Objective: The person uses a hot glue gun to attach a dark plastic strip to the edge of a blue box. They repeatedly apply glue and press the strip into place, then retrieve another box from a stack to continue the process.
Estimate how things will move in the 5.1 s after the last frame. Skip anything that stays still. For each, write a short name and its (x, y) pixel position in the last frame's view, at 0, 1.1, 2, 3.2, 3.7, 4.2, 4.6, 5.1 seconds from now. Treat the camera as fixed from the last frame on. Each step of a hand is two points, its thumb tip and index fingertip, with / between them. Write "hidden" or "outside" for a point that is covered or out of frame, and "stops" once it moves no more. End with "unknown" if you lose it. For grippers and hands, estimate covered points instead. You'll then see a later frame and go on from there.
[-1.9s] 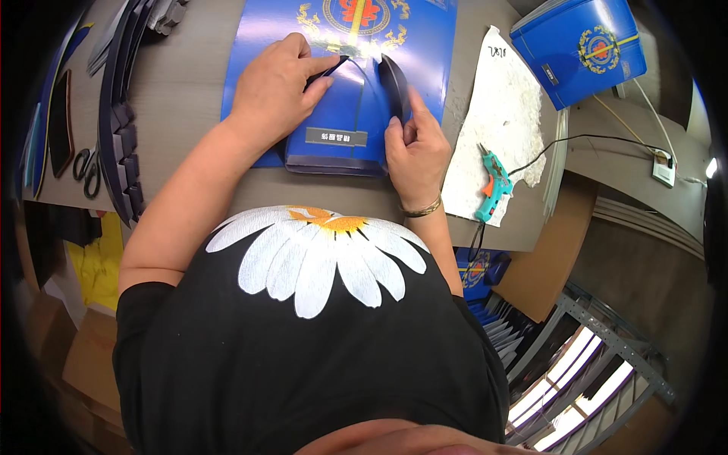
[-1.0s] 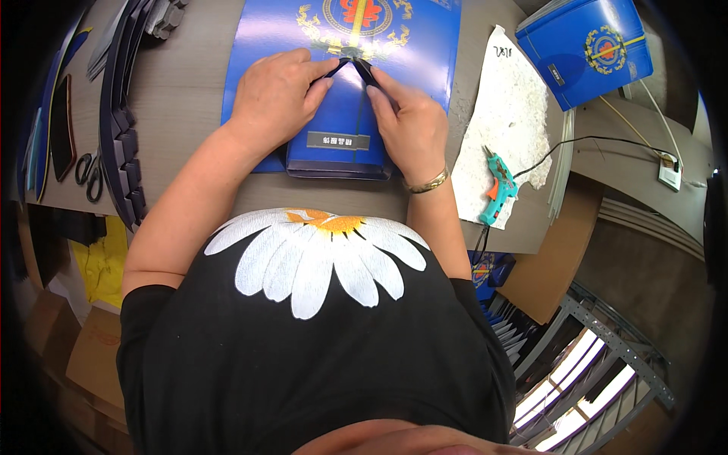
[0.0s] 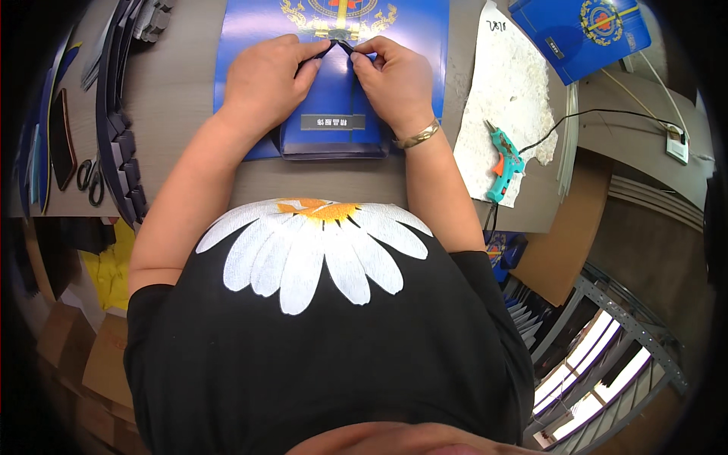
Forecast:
blue box panel with dark curved rim: (334, 63) (336, 70) (374, 89) (539, 228) (506, 255) (487, 249) (476, 236) (478, 240)
left hand: (313, 62)/(322, 47) (301, 54)/(306, 30) (300, 137)/(311, 96) (417, 229)/(453, 117) (409, 191)/(429, 156) (393, 180)/(413, 151) (384, 166)/(400, 138) (387, 168)/(403, 138)
right hand: (351, 58)/(357, 55) (356, 53)/(360, 42) (359, 149)/(366, 116) (569, 249)/(575, 228) (491, 292)/(491, 289) (474, 284)/(466, 287) (475, 266)/(465, 275) (479, 274)/(475, 274)

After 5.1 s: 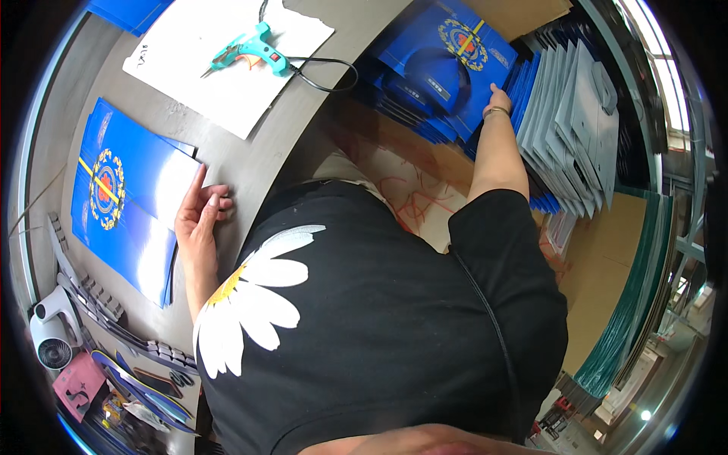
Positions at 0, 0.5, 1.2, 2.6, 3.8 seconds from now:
left hand: (215, 195)/(204, 167) (215, 195)/(203, 167) (217, 192)/(204, 166) (219, 194)/(206, 166) (137, 327)/(118, 336)
right hand: (490, 80)/(492, 84) (479, 76)/(485, 82) (447, 67)/(475, 57) (412, 102)/(419, 74) (183, 202)/(165, 186)

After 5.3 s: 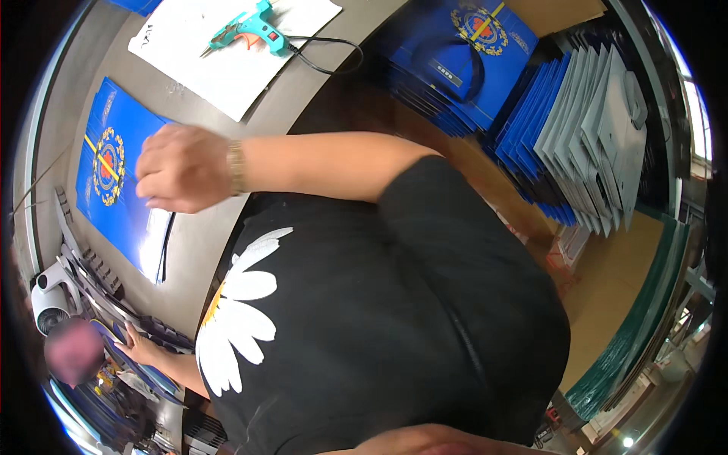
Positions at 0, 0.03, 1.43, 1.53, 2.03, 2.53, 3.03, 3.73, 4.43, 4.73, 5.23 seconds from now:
dark tabbed strip: (119, 313) (122, 318) (118, 312) (121, 313) (124, 224) (140, 197) (199, 243) (203, 249) (172, 225) (181, 227) (184, 231)
teal hot glue gun: (251, 27) (251, 27) (251, 27) (251, 27) (251, 27) (251, 27) (251, 27) (251, 27) (251, 27) (251, 27) (260, 15)
left hand: (128, 323)/(117, 339) (129, 326)/(117, 344) (102, 302)/(97, 311) (101, 310)/(98, 312) (138, 210)/(134, 200) (194, 232)/(183, 209) (206, 267)/(172, 245) (212, 288)/(192, 262) (167, 273)/(134, 252) (184, 274)/(173, 255) (179, 265)/(161, 245)
right hand: (162, 198)/(160, 188) (164, 203)/(162, 196) (413, 78)/(424, 66) (364, 82)/(373, 70) (162, 232)/(145, 214) (185, 191)/(151, 166) (231, 221)/(187, 203) (220, 215)/(208, 206) (198, 166)/(193, 171) (193, 175)/(185, 183) (289, 31)/(286, 9)

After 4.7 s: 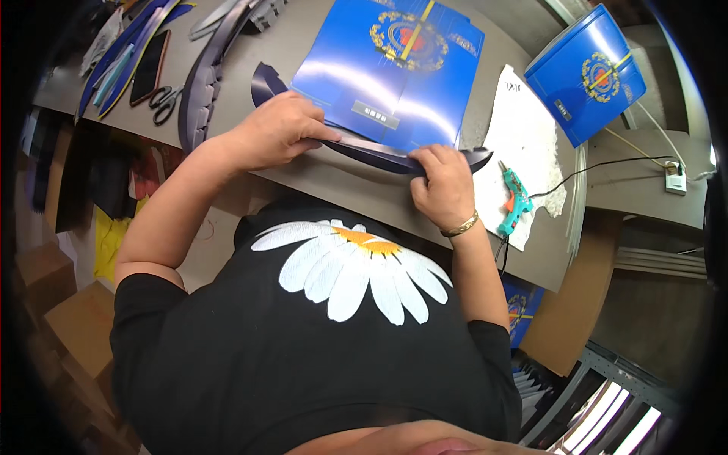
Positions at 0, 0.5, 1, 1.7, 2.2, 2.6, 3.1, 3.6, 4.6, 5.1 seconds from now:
dark tabbed strip: (370, 154) (360, 150) (364, 151) (356, 160) stops
teal hot glue gun: (516, 198) (519, 197) (538, 201) (432, 142) (404, 143) (396, 141) (402, 143) (412, 147) (393, 134) (434, 160)
left hand: (306, 147)/(333, 137) (310, 137)/(340, 118) (319, 143)/(346, 118) (315, 162)/(335, 141) (324, 167)/(345, 145) stops
right hand: (423, 173)/(415, 163) (510, 224)/(523, 216) (524, 222)/(529, 216) (432, 171)/(436, 153) (399, 171)/(406, 159) (392, 169)/(399, 154) (397, 172)/(405, 157) (405, 177)/(415, 161) (385, 166)/(396, 150) (424, 189)/(437, 175)

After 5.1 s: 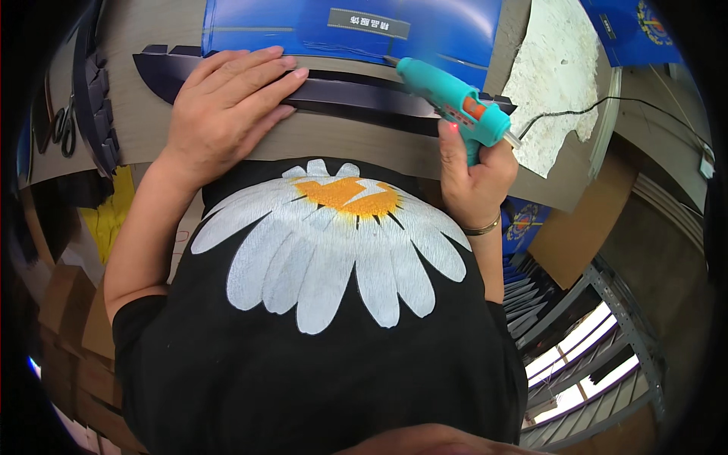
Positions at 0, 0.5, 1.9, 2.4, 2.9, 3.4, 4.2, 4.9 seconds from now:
flat blue printed box panel: (355, 19) (355, 19) (355, 19) outside (361, 19) stops
dark tabbed strip: (333, 94) (336, 93) (338, 92) (337, 85) (337, 85) (342, 99) (340, 76) (336, 81)
teal hot glue gun: (457, 101) (421, 90) (556, 111) stops
right hand: (435, 125)/(455, 104) (400, 118)/(420, 92) (559, 115)/(545, 126) (456, 84)/(494, 58) (449, 111)/(486, 74) (411, 133)/(414, 98) (407, 112)/(400, 74) (397, 110)/(398, 74)

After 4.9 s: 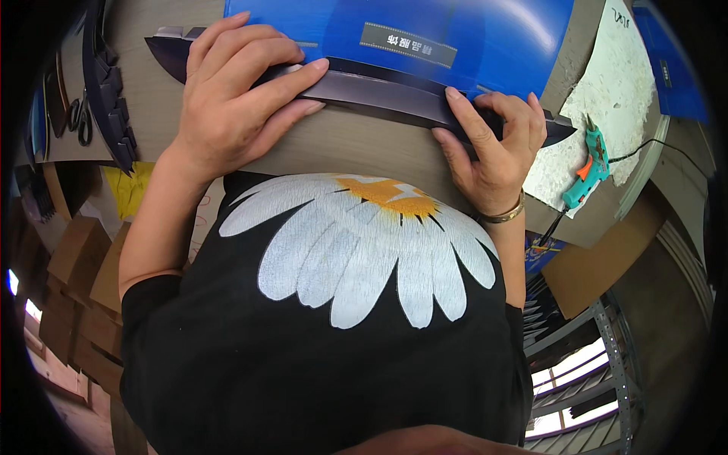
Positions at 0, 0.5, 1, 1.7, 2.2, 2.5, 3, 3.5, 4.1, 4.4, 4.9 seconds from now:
dark tabbed strip: (380, 92) (384, 93) (390, 92) (390, 94) (395, 93) (392, 92) (399, 93) (408, 96) (405, 96) (412, 96) (414, 96)
left hand: (299, 101)/(318, 67) (299, 97)/(324, 60) (310, 103)/(331, 66) (310, 99)/(340, 60) (324, 102)/(353, 63) (328, 103)/(352, 64) (339, 103)/(377, 70) (341, 106)/(380, 70) (351, 101)/(410, 76) (353, 100)/(413, 76) (361, 97)/(413, 77)
right hand: (439, 129)/(446, 95) (440, 130)/(445, 95) (446, 129)/(449, 97) (441, 131)/(445, 97) (446, 129)/(449, 96) (440, 130)/(445, 94) (429, 123)/(436, 89) (439, 130)/(457, 98) (418, 126)/(431, 91) (442, 128)/(463, 97) (443, 125)/(472, 92)

